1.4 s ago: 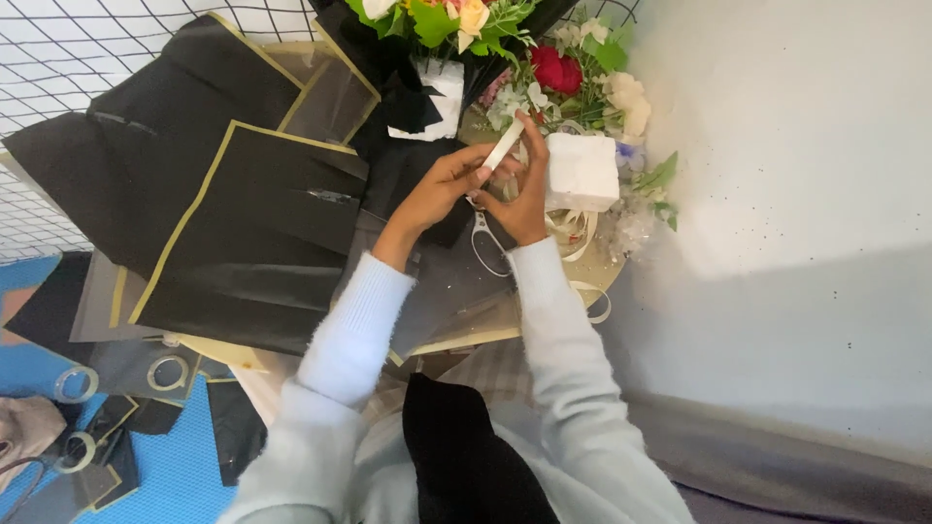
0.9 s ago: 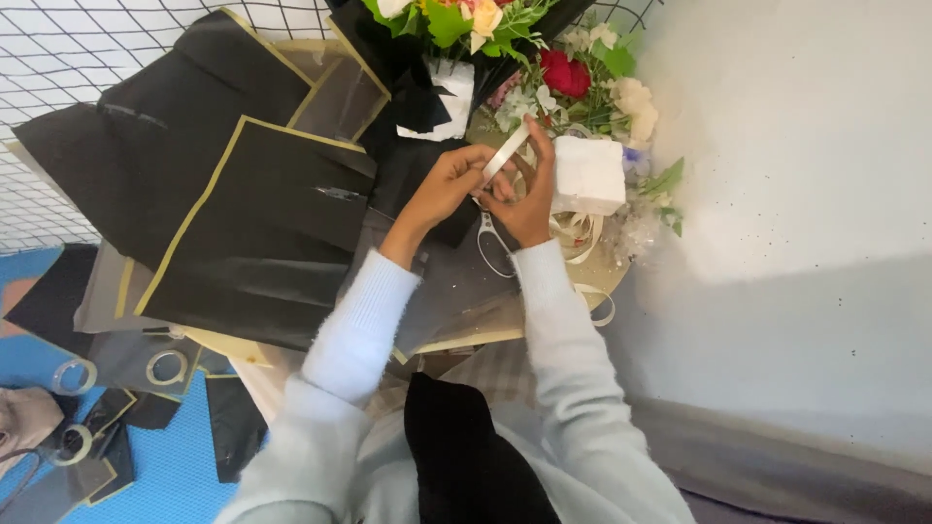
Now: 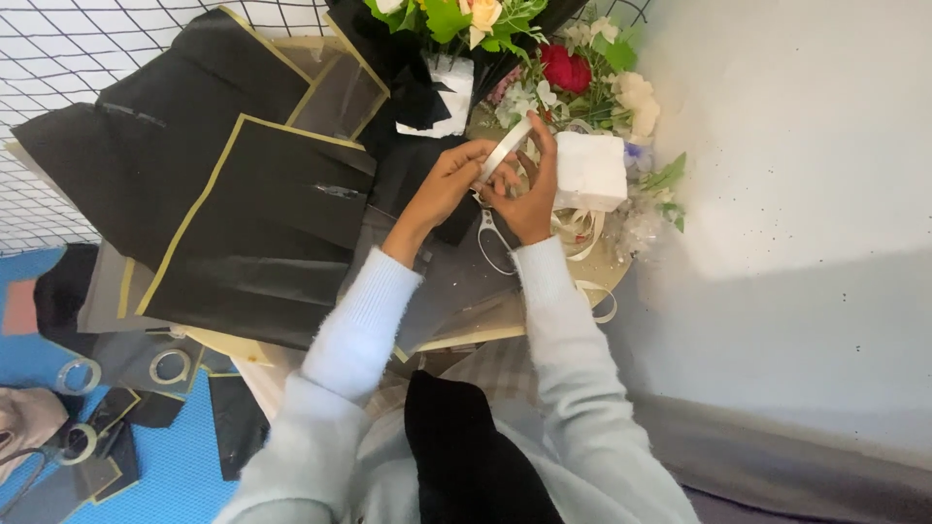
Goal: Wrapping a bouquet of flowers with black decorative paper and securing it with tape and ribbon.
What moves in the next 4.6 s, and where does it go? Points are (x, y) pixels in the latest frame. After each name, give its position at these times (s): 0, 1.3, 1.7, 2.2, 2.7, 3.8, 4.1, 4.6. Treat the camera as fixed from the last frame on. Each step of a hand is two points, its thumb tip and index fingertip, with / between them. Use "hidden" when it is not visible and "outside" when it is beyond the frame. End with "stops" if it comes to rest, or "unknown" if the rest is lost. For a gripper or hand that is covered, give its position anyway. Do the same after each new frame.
roll of clear tape: (505, 150) (512, 149) (499, 161) (500, 138) (468, 24) (450, 202) (449, 215) (449, 213)
scissors with white handles: (491, 227) (491, 227) (491, 227) (491, 227) (491, 227) (491, 227) (491, 227) (484, 207)
left hand: (483, 173)/(512, 157) (492, 144)/(494, 148) (504, 149)/(502, 146) (490, 91)/(489, 84) outside (476, 141)/(485, 132) (462, 152)/(472, 145) (468, 157)/(468, 143)
right hand: (470, 177)/(533, 115) (481, 169)/(540, 116) (475, 185)/(525, 121) (499, 168)/(540, 149) (380, 450)/(367, 448) (435, 231)/(459, 163) (436, 232)/(452, 169) (504, 245)/(517, 210)

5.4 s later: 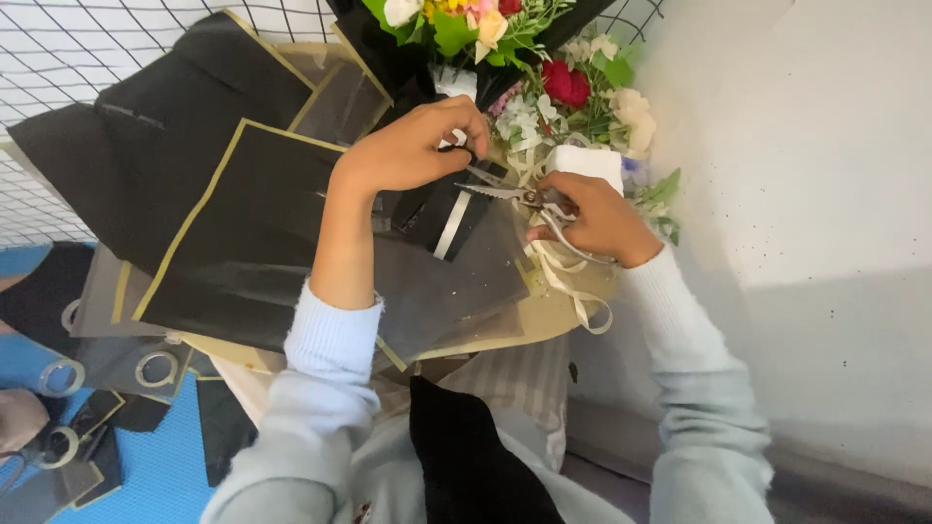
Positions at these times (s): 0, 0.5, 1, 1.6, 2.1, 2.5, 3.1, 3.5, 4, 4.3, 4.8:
scissors with white handles: (533, 199) (532, 199) (541, 191) (528, 201) (520, 204) (517, 209) (519, 204) (534, 208) (521, 222) (518, 228) (512, 229)
left hand: (459, 160)/(477, 154) (466, 180)/(487, 148) (470, 170)/(497, 114) (464, 168)/(493, 115) (474, 165)/(451, 80) (458, 207)/(448, 119) (460, 193)/(442, 110) (466, 193)/(450, 111) (467, 197)/(454, 118) (463, 201)/(449, 122) (441, 166)/(452, 123)
right hand: (530, 240)/(541, 195) (529, 237)/(532, 194) (527, 229)/(540, 191) (521, 235)/(526, 190) (525, 237)/(526, 202) (513, 241)/(515, 208) (511, 237)/(520, 197) (519, 247)/(540, 192) (513, 251)/(532, 217) (508, 259)/(532, 221) (503, 257)/(521, 227)

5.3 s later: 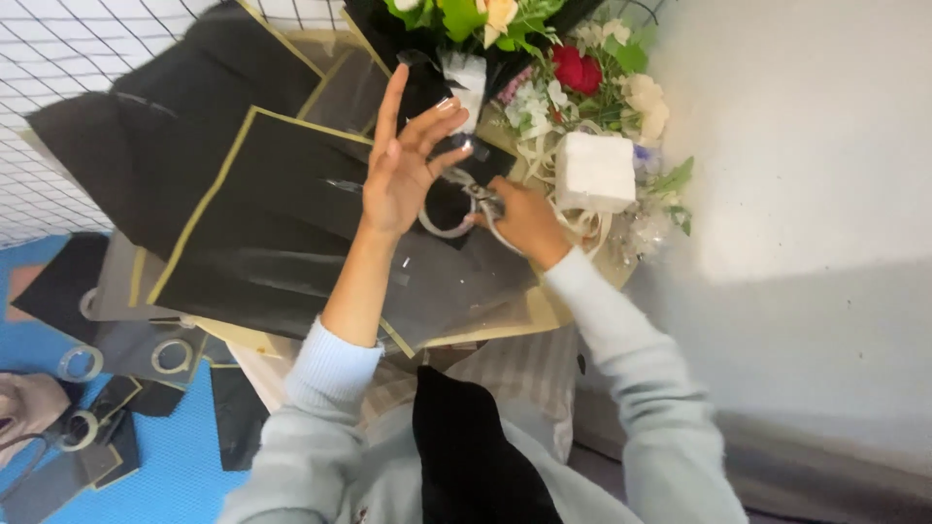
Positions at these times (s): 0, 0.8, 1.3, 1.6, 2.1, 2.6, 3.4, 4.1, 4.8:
scissors with white handles: (484, 199) (461, 206) stops
left hand: (394, 144)/(400, 74) (384, 146)/(384, 76) (290, 131)/(280, 80) (301, 128)/(295, 75) (310, 129)/(306, 75) (390, 141)/(410, 92) (295, 124)/(291, 75) (340, 119)/(383, 102) (305, 117)/(351, 99)
right hand: (475, 220)/(491, 196) (458, 165)/(462, 171) (378, 298)/(381, 290) (371, 280)/(381, 284) (365, 288)/(408, 304) (455, 164)/(460, 150) (374, 288)/(384, 290) (403, 242)/(426, 248) (409, 270)/(402, 270)

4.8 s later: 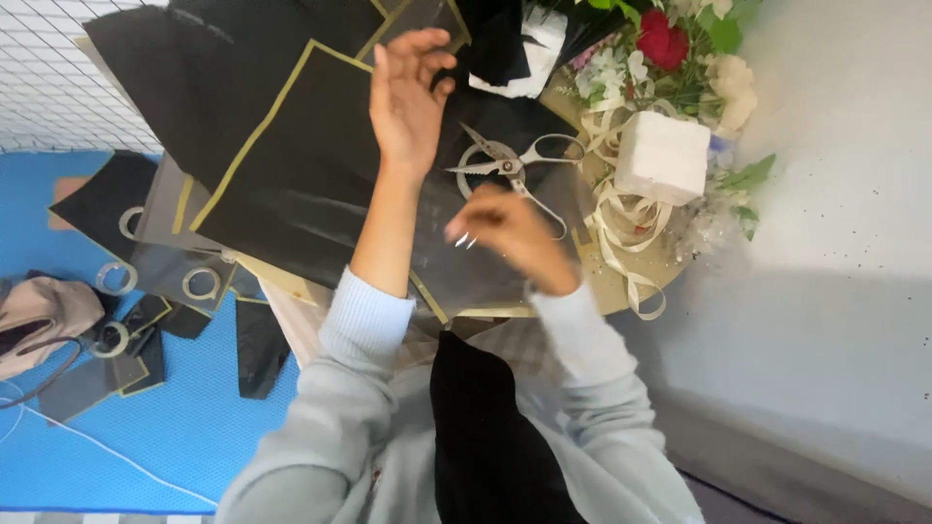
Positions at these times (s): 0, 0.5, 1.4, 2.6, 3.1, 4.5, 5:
flower bouquet in black wrapping: (539, 19) (539, 19) outside outside outside outside outside
left hand: (378, 51)/(428, 38) (385, 57)/(431, 44) (502, 67)/(461, 21) (513, 86)/(466, 38) (514, 95)/(451, 42) (524, 106)/(469, 37) (512, 116)/(477, 40)
right hand: (457, 233)/(450, 232) (405, 278)/(419, 280) (547, 79)/(585, 44) (526, 106)/(561, 75) (527, 112)/(566, 72) (528, 119)/(560, 78) (530, 120)/(567, 77)

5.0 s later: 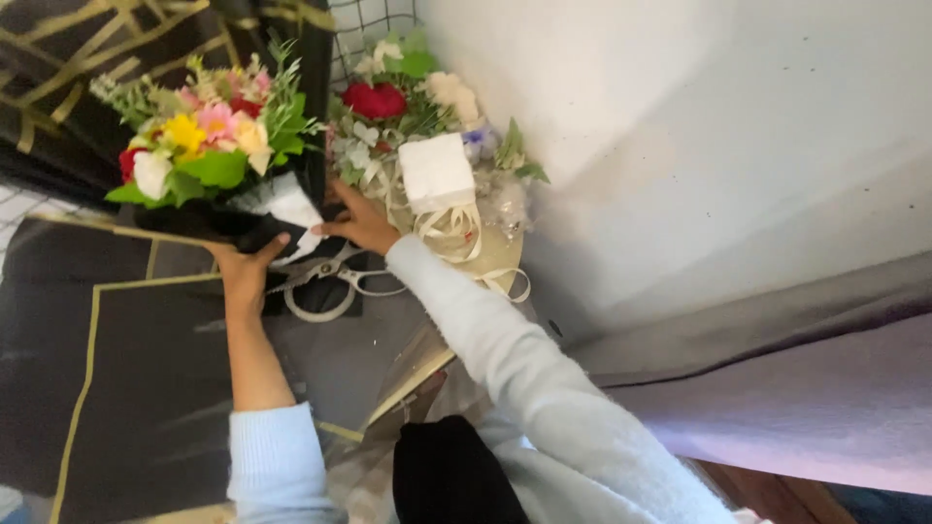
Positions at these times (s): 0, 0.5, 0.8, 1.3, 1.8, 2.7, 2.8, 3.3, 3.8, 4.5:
flower bouquet in black wrapping: (221, 153) (229, 168) (197, 163) (196, 160) (185, 162) (176, 163) (171, 158) (166, 158) (178, 152) (177, 156)
left hand: (291, 237)/(218, 205) (292, 243)/(249, 217) (307, 240)/(228, 206) (294, 220)/(217, 206) (297, 219)/(200, 214) (293, 218)/(196, 213) (291, 217)/(195, 211) (292, 220)/(197, 211) (279, 217)/(208, 213) (259, 219)/(213, 207)
right hand: (307, 231)/(318, 178) (319, 222)/(344, 170) (300, 227)/(334, 169) (294, 216)/(328, 166) (295, 215)/(330, 172) (306, 206)/(328, 168) (301, 200)/(326, 163) (292, 198)/(316, 161) (297, 218)/(327, 165) (311, 204)/(319, 165)

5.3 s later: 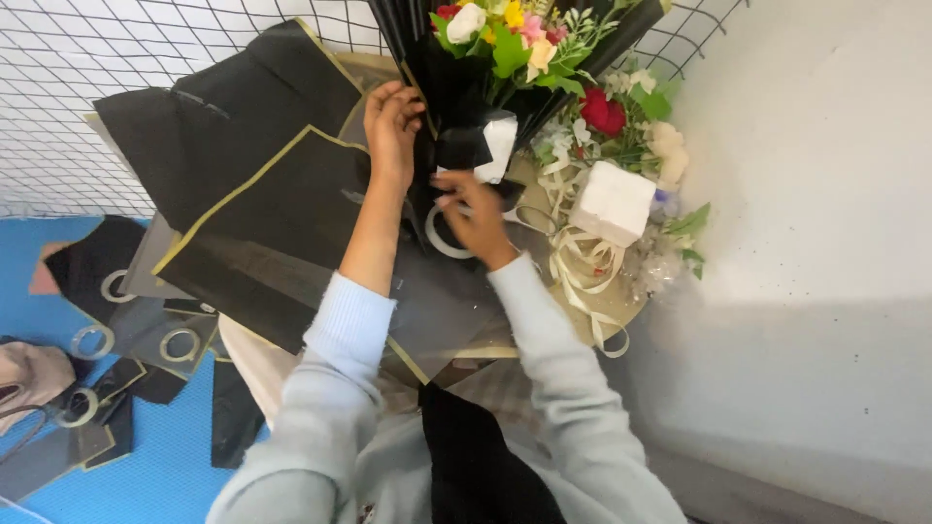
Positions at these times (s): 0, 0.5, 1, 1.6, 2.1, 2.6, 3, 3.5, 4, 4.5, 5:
black paper sheet with gold border: (284, 236) (277, 230) (306, 229) (295, 215) (294, 218) (294, 217) (291, 211) (294, 205) (298, 211) (296, 205) (287, 204)
left hand: (400, 96)/(397, 84) (337, 84)/(347, 65) (243, 80)/(297, 86) (358, 253)/(349, 162) (358, 258)/(347, 164) (368, 257)/(341, 167) (370, 252)/(338, 163) (371, 247)/(340, 160) (374, 248)/(342, 162) (369, 245)/(336, 160) (361, 241)/(332, 157)
right hand: (441, 202)/(439, 176) (420, 232)/(407, 199) (419, 205)/(418, 200) (387, 161)/(384, 156) (389, 157)/(382, 156) (409, 172)/(415, 169) (375, 207)/(353, 197) (379, 197)/(347, 184) (376, 198)/(375, 200) (571, 243)/(577, 238) (676, 237)/(681, 235)

